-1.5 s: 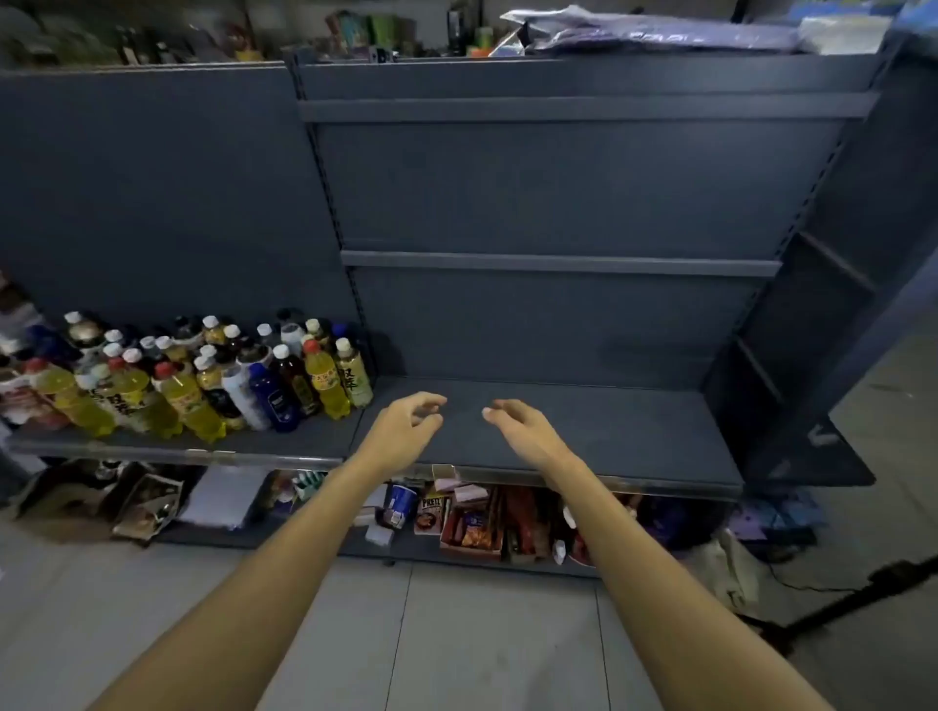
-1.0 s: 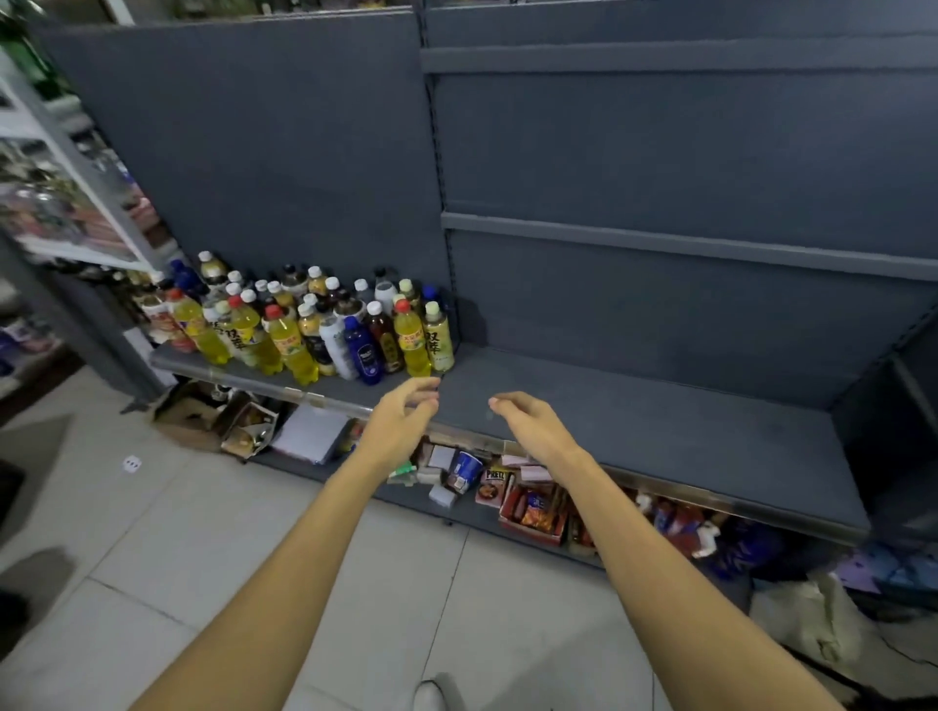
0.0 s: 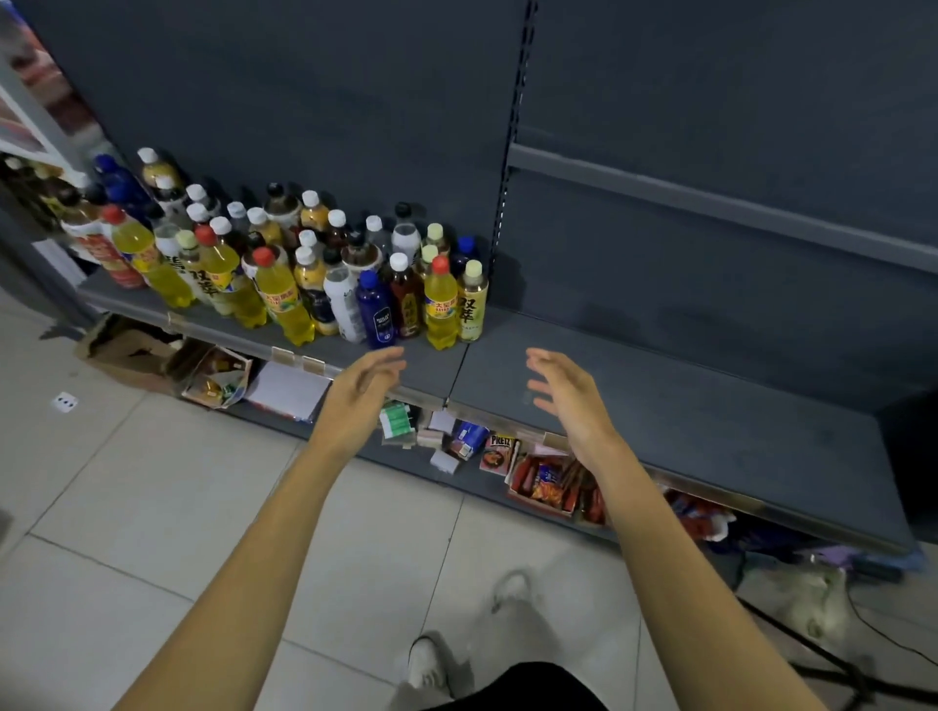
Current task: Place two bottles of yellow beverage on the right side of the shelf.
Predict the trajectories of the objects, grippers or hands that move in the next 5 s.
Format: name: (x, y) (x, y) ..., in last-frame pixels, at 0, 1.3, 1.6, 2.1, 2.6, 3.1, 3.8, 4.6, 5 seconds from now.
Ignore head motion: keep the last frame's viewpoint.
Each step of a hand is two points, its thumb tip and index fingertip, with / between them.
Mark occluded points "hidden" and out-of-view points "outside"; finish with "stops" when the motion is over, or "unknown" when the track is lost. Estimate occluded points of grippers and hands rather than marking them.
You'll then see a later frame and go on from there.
yellow soda bottle with red cap: (441, 305) (438, 299) (435, 300) (396, 301) (327, 291) (315, 310) (321, 322) (532, 520) (638, 550)
yellow soda bottle with red cap: (283, 298) (283, 298) (283, 298) (283, 298) (283, 298) (285, 295) (282, 311) (489, 448) (607, 479)
left hand: (388, 372)/(405, 353) (373, 246)/(382, 234) (372, 247)/(383, 237) (295, 274)/(307, 252) (233, 267)/(233, 250) (276, 283)/(268, 260) (274, 282)/(277, 266) (551, 419)/(542, 429) (703, 450)/(700, 469)
right hand: (535, 357)/(523, 349) (430, 279)/(439, 267) (427, 275)/(436, 271) (387, 264)/(391, 264) (314, 246)/(315, 245) (310, 260)/(314, 281) (316, 282)/(320, 283) (598, 444)/(589, 441) (730, 503)/(730, 501)

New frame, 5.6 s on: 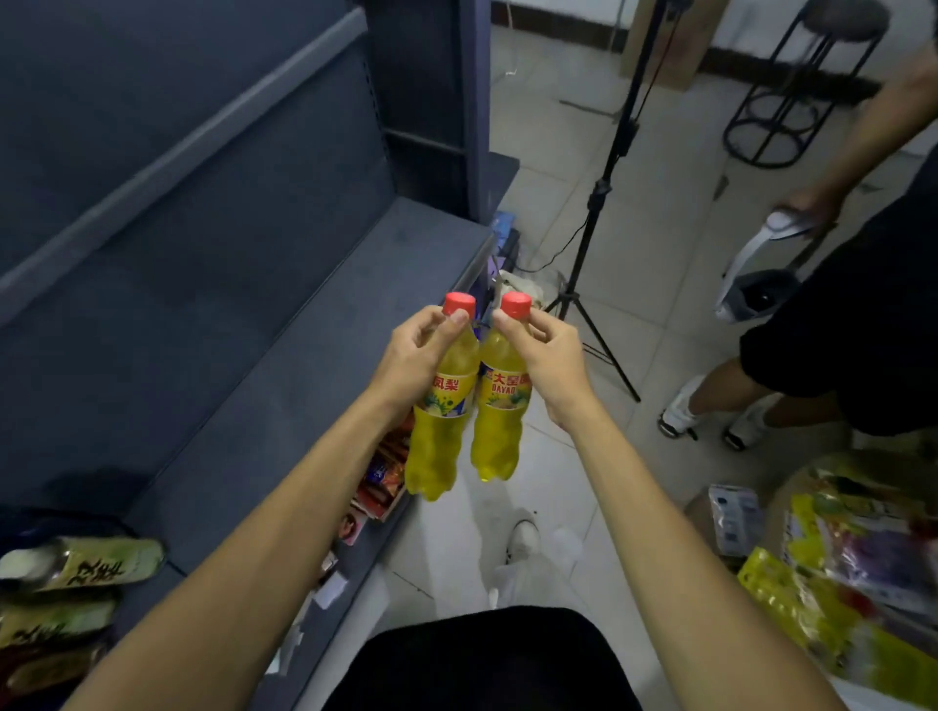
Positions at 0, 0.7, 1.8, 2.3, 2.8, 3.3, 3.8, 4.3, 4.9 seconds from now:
yellow soda bottle with red cap: (503, 390) (483, 260) (396, 191) stops
yellow soda bottle with red cap: (444, 399) (436, 241) (372, 184) (360, 182) (371, 191) stops
left hand: (468, 314)/(471, 330) (439, 151)/(437, 162) (377, 143)/(362, 144) (366, 137)/(351, 137) (357, 145)/(341, 138) (325, 195)/(325, 180) (260, 356)/(233, 342) (145, 667)/(110, 650) outside
right hand: (495, 316)/(493, 311) (448, 153)/(452, 168) (376, 134)/(374, 130) (369, 127)/(367, 124) (380, 130)/(379, 116) (337, 159)/(332, 168) (267, 263)/(259, 278) (133, 501)/(116, 517) outside

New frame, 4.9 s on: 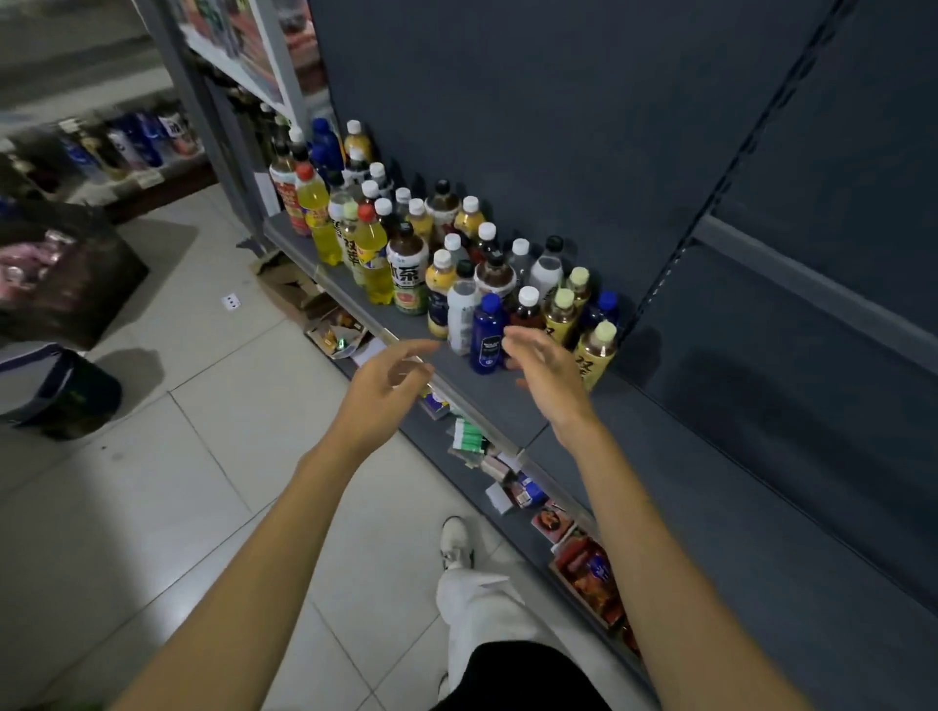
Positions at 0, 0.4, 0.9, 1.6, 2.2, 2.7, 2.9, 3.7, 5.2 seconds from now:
yellow soda bottle with red cap: (374, 255) (374, 255) (374, 255) (371, 251) (351, 245) (285, 235) (265, 238) (271, 508) outside
yellow soda bottle with red cap: (318, 216) (318, 216) (318, 216) (318, 216) (313, 207) (281, 199) (274, 222) (313, 460) outside
left hand: (423, 365)/(440, 345) (317, 257)/(330, 241) (245, 185)/(263, 176) (274, 183)/(288, 164) (296, 181)/(302, 175) (260, 157)/(273, 155) (257, 175)/(273, 173) (300, 471)/(342, 476) outside
right hand: (506, 339)/(500, 328) (388, 243)/(386, 237) (334, 200)/(350, 186) (356, 218)/(366, 229) (335, 209)/(343, 219) (281, 179)/(292, 198) (262, 182)/(250, 187) (302, 496)/(291, 487) outside

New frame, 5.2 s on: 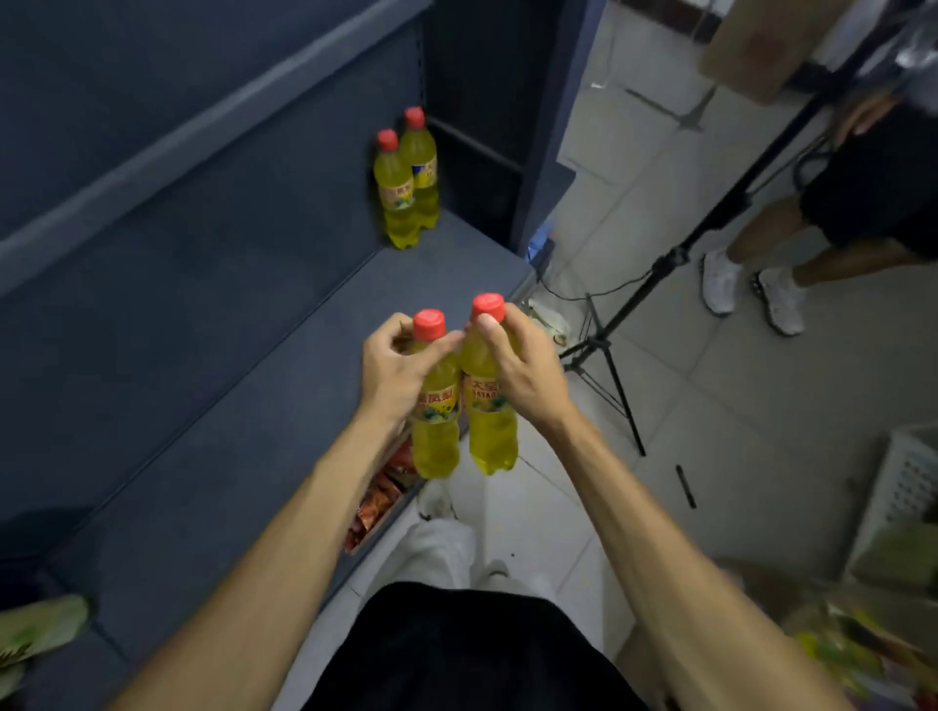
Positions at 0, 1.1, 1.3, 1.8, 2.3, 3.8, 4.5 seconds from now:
yellow soda bottle with red cap: (490, 387) (454, 177) (448, 172) stops
yellow soda bottle with red cap: (435, 396) (440, 202) (432, 188) (424, 179) (427, 185) (421, 183) (422, 218)
left hand: (466, 335)/(437, 344) (450, 190)/(437, 185) (439, 179)/(424, 168) (435, 170)/(416, 158) (441, 176)/(423, 165) (432, 174)/(417, 160) (320, 150)/(312, 133)
right hand: (482, 316)/(474, 329) (446, 156)/(444, 152) (442, 150)/(439, 145) (440, 146)/(438, 144) (447, 154)/(438, 143) (443, 145)/(435, 131) (331, 124)/(323, 118)

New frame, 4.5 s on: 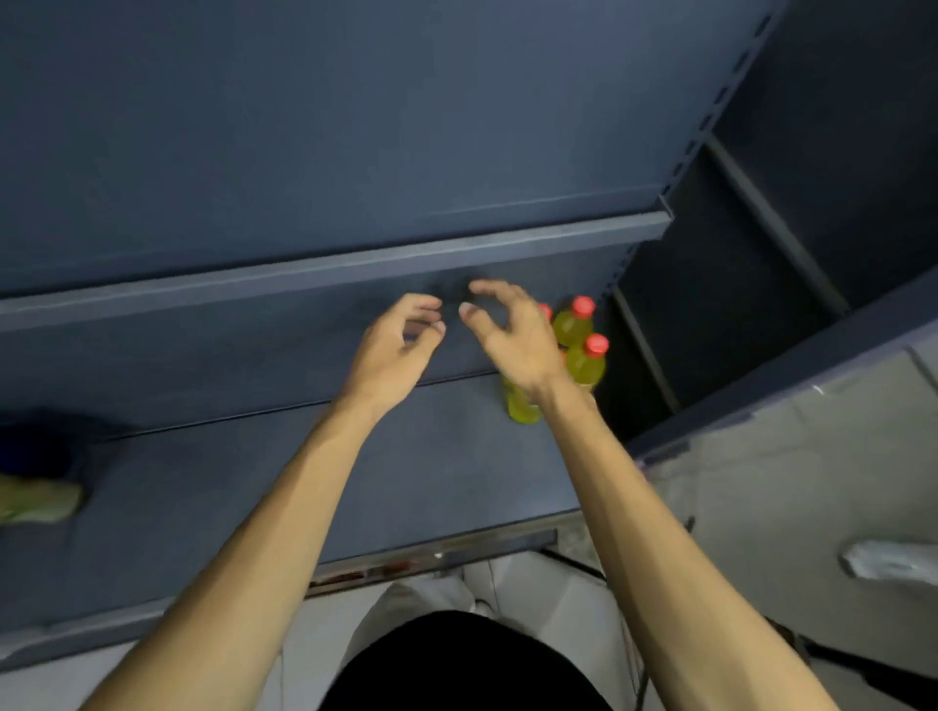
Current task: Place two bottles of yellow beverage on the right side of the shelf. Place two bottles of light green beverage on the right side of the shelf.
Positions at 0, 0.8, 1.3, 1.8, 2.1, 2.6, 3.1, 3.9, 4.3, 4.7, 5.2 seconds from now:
light green tea bottle with pale cap: (35, 500) (35, 500) (35, 500) (35, 500) (35, 500) (17, 491) (6, 500) outside outside outside (468, 626)
light green tea bottle with pale cap: hidden outside outside outside outside outside outside outside outside (254, 710) (404, 607)
left hand: (436, 326)/(441, 306) outside outside outside outside outside outside outside outside (282, 660)/(300, 664) (448, 533)/(451, 546)
right hand: (461, 312)/(464, 295) outside outside outside outside outside outside outside outside outside (486, 578)/(480, 587)

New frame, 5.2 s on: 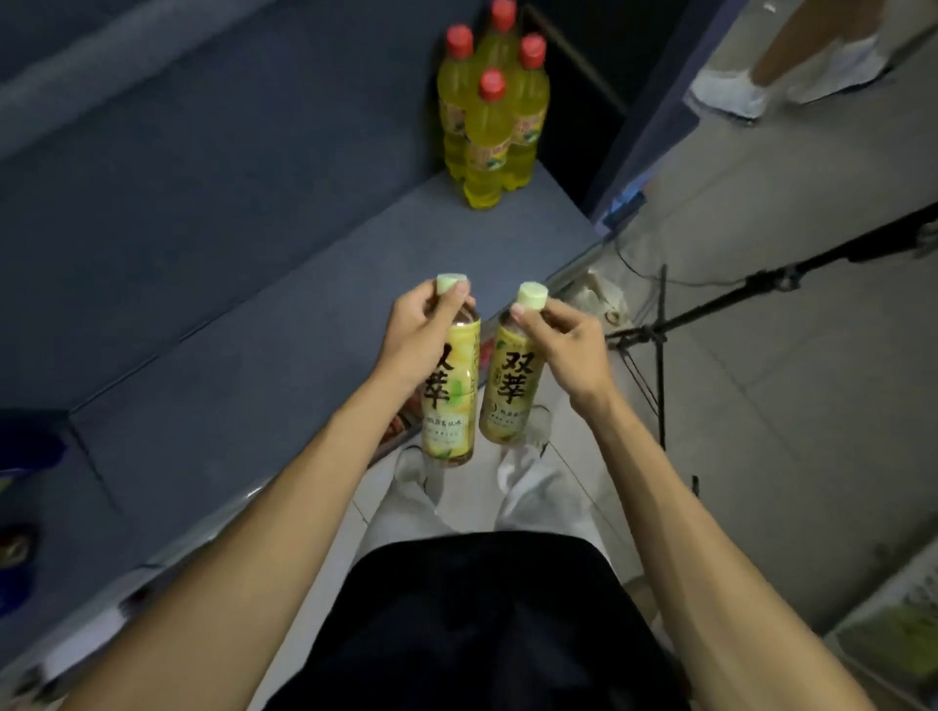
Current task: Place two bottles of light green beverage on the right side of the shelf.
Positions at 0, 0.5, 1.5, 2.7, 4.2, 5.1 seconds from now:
light green tea bottle with pale cap: (514, 367) (460, 224) (404, 92) (418, 97) hidden hidden
light green tea bottle with pale cap: (451, 374) (421, 269) (377, 129) (378, 104) hidden hidden
left hand: (463, 285)/(471, 300) (416, 192)/(410, 197) (390, 114)/(368, 116) (273, 211)/(261, 171) outside outside
right hand: (515, 311)/(513, 325) (441, 169)/(455, 200) (402, 87)/(412, 76) (305, 145)/(292, 144) outside outside

